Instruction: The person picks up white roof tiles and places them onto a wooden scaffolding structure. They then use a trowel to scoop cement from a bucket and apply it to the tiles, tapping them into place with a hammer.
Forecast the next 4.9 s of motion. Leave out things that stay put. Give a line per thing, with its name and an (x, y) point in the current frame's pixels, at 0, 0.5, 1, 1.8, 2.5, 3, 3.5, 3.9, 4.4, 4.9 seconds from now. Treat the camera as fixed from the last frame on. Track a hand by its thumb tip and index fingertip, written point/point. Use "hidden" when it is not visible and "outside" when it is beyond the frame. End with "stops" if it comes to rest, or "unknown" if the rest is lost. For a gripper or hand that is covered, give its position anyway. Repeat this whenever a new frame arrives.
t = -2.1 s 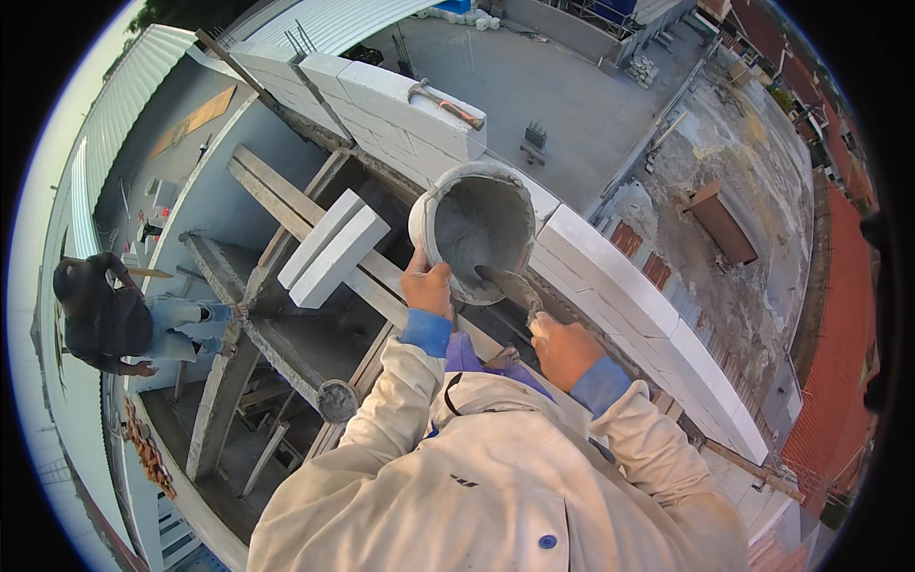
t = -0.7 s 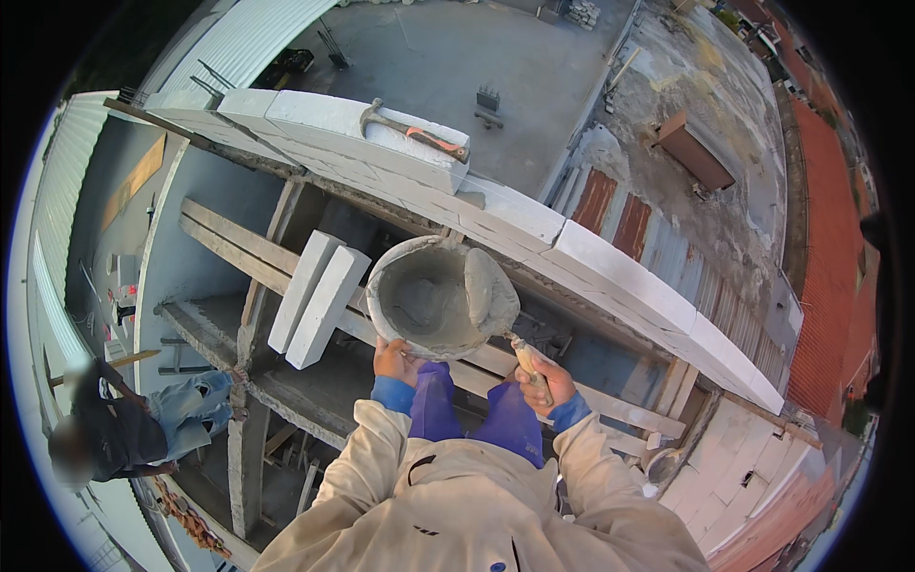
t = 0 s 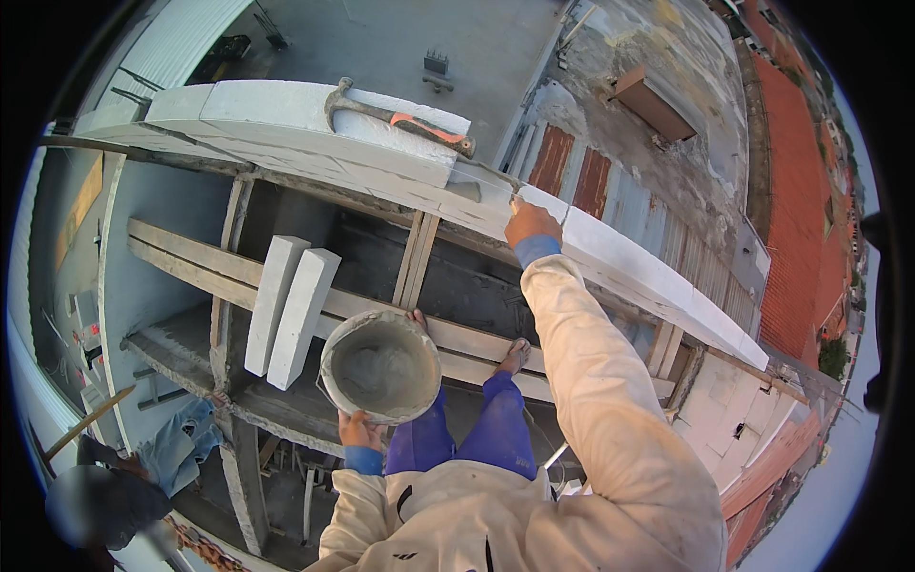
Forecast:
mortar bucket: (380, 368) (405, 357) (508, 326) (476, 305) (398, 369) (467, 367) (587, 343) (573, 324) (478, 322) (469, 358)
trowel with wooden handle: (500, 179) (612, 235) (536, 356) (522, 344) (628, 248) (684, 303) (573, 365) (557, 363) (600, 315) (606, 270)
left hand: (365, 413)/(351, 392) (381, 404)/(367, 377) (472, 355)/(465, 321) (436, 340)/(430, 307) (368, 407)/(354, 382) (437, 403)/(429, 376) (541, 363)/(546, 327) (531, 355)/(531, 312) (446, 355)/(441, 332) (444, 382)/(438, 363)
right hand: (520, 219)/(520, 208) (613, 256)/(615, 251) (556, 400)/(560, 375) (556, 387)/(536, 378) (629, 279)/(629, 272) (666, 321)/(675, 314) (581, 408)/(585, 383) (567, 415)/(551, 391) (596, 362)/(583, 339) (584, 288)/(593, 285)

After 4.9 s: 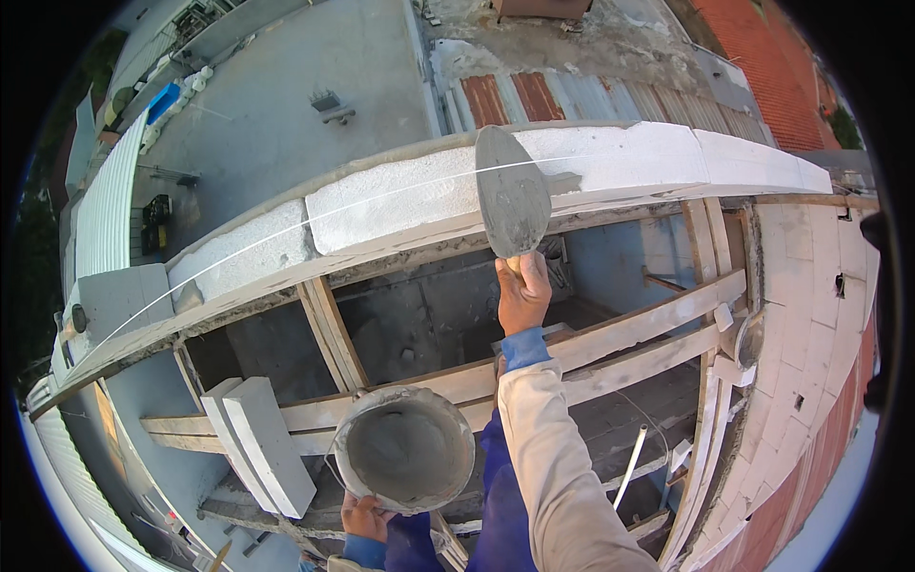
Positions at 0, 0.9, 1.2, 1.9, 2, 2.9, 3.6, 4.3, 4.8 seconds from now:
mortar bucket: (403, 449) (339, 425) (336, 390) (323, 382) (315, 391) (331, 438) (321, 410) (369, 374) (406, 388)
trowel with wooden handle: (515, 207) (384, 377) (373, 396) (342, 404) (339, 372) (277, 267) (361, 404) (469, 352) (446, 323)
left hand: (373, 501)/(364, 474) (330, 482)/(318, 459) (321, 452)/(307, 421) (312, 445)/(300, 420) (310, 451)/(298, 428) (325, 491)/(314, 471) (312, 460)/(302, 436) (341, 434)/(331, 407) (377, 441)/(367, 415)
right hand: (498, 264)/(508, 248) (425, 402)/(412, 382) (425, 447)/(416, 420) (402, 450)/(375, 442) (400, 444)/(368, 422) (310, 317)/(301, 301) (391, 444)/(393, 419) (512, 413)/(493, 412) (494, 360)/(499, 339)

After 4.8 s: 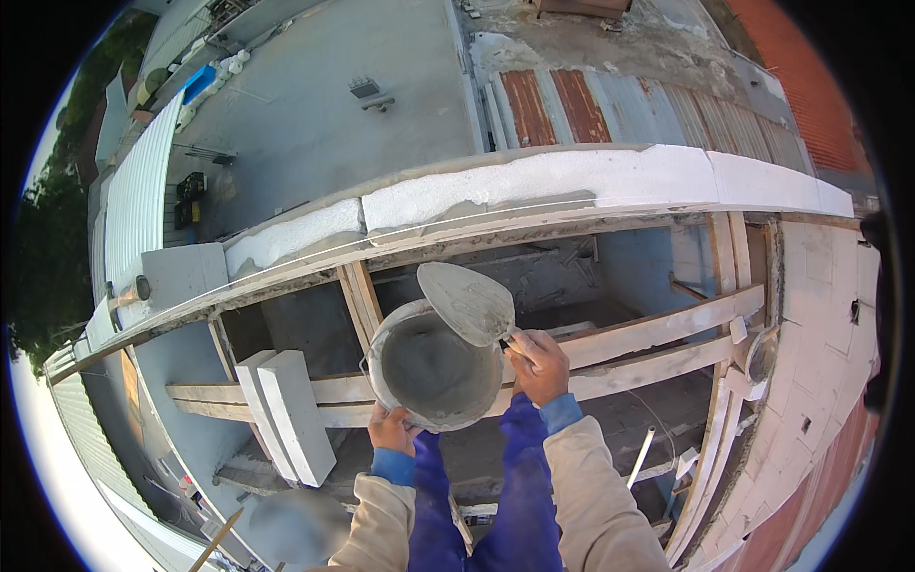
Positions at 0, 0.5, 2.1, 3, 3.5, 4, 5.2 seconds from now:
mortar bucket: (435, 366) (444, 359) (329, 433) (336, 414) (332, 423) (317, 411) (304, 380)
trowel with wooden handle: (475, 310) (572, 276) (264, 350) (121, 251) (123, 263) (118, 268) (306, 422)
left hand: (404, 412)/(397, 388) (412, 405)/(404, 382) (318, 478)/(311, 463) (334, 462)/(324, 443) (333, 468)/(324, 449) (318, 460)/(309, 442) (288, 439)/(280, 414)
right hand: (514, 346)/(520, 328) (559, 319)/(572, 307) (240, 389)/(259, 360) (166, 286)/(150, 258) (164, 280)/(147, 261) (160, 285)/(147, 262) (334, 446)/(335, 450)

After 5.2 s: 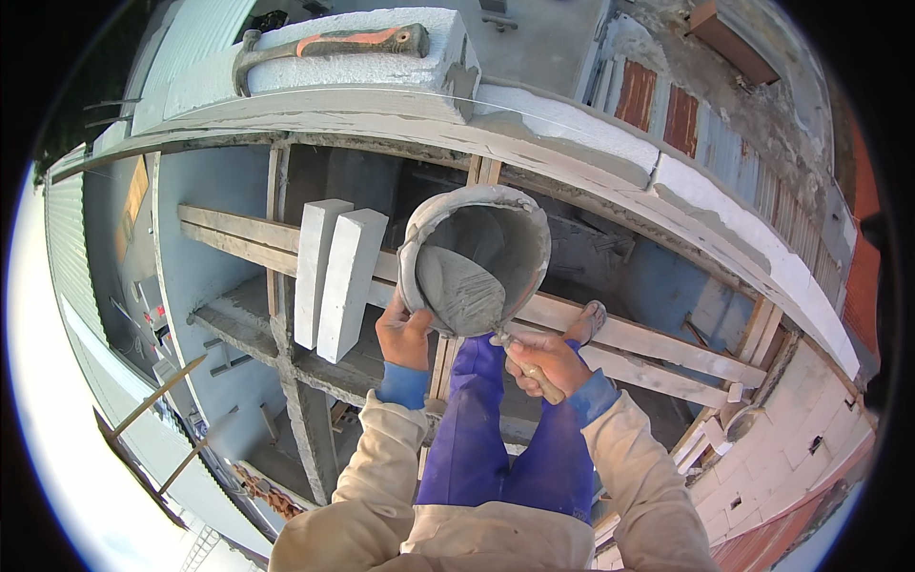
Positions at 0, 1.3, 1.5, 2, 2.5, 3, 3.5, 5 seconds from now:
mortar bucket: (476, 259) (405, 318) (407, 318) (431, 318) (446, 309) (463, 320) (412, 306) (393, 305)
trowel with wooden handle: (475, 306) (447, 237) (469, 176) (437, 170) (443, 178) (479, 328) (439, 301) (417, 308)
left hand: (423, 316)/(418, 282) (384, 362)/(379, 341) (383, 357)/(378, 338) (387, 359)/(382, 341) (401, 356)/(393, 334) (442, 368)/(429, 347) (418, 344)/(405, 336) (476, 365)/(478, 363)
right hand: (512, 343)/(494, 346) (416, 259)/(429, 247) (428, 207)/(434, 198) (390, 231)/(414, 204) (395, 225)/(417, 208) (493, 366)/(502, 350) (602, 369)/(619, 357) (352, 293)/(318, 284)

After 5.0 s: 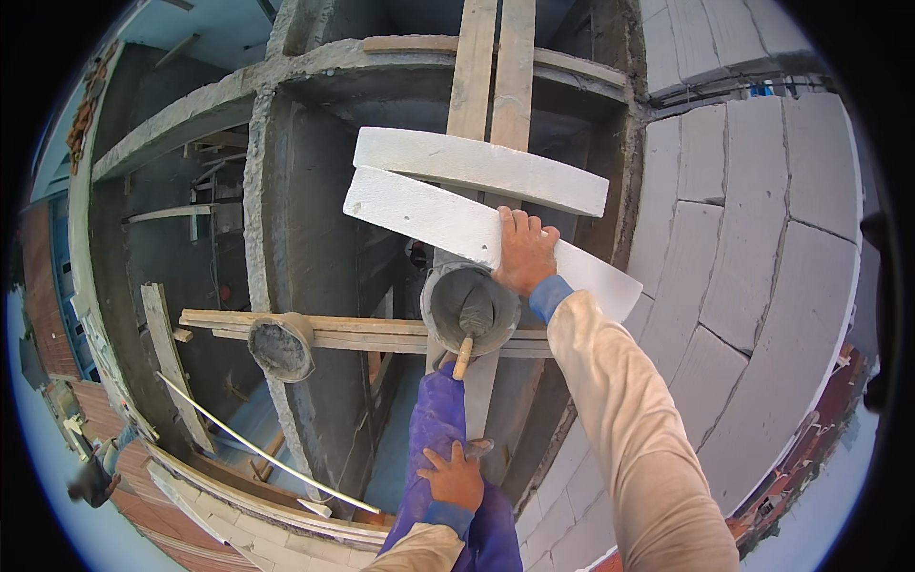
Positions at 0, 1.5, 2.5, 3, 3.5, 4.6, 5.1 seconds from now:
white concrete block: (486, 240) outside (661, 551) (664, 528) (664, 521) (674, 554) (679, 554)
left hand: (471, 466)/(464, 457) outside (646, 523)/(641, 511) (651, 506)/(639, 496) (644, 493)/(634, 487) (669, 516)/(651, 486) (679, 515)/(677, 476)
right hand: (499, 272)/(507, 209) outside outside/(679, 569) (640, 563)/(680, 551) (633, 557)/(676, 544) (643, 557)/(675, 537) (673, 544)/(692, 530)

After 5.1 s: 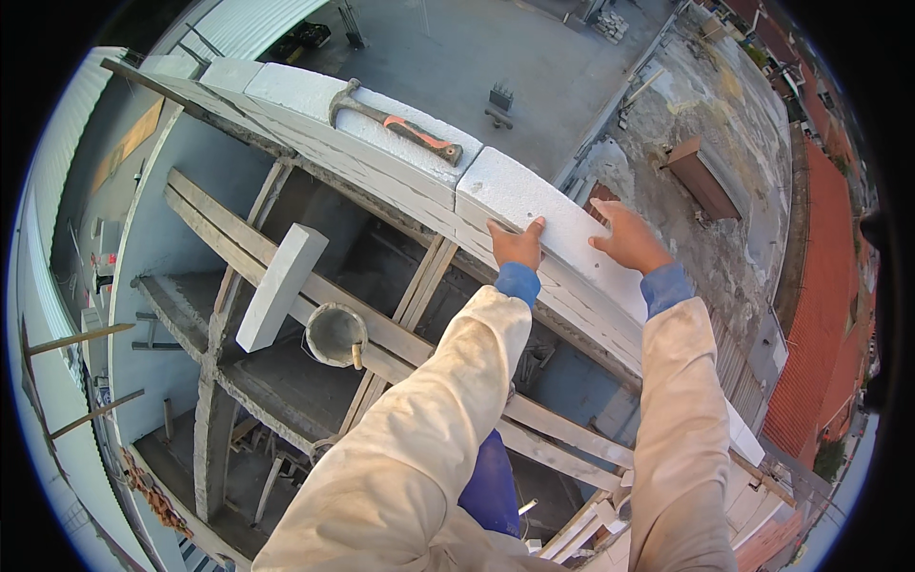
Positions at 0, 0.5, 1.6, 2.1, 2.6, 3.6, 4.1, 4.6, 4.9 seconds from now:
white concrete block: (558, 236) (581, 261) stops
claw hammer with orange and black handle: (395, 123) (374, 113) (671, 362) (630, 349) (631, 338) (577, 297) (621, 340) (621, 342) (634, 351)
left hand: (541, 221)/(492, 218) (546, 220)/(503, 222) (556, 264)/(579, 221) (537, 243)/(567, 214) (542, 239)/(564, 204) (492, 200)/(515, 172) (571, 257)/(599, 235) (556, 241)/(586, 222) (556, 239)/(586, 216)
right hand: (588, 235)/(590, 200) (407, 136)/(418, 124) (643, 390)/(647, 384) (620, 384)/(624, 378) (623, 371)/(621, 367) (563, 333)/(571, 335) (602, 364)/(605, 368) (603, 372)/(603, 376) (617, 379)/(616, 381)

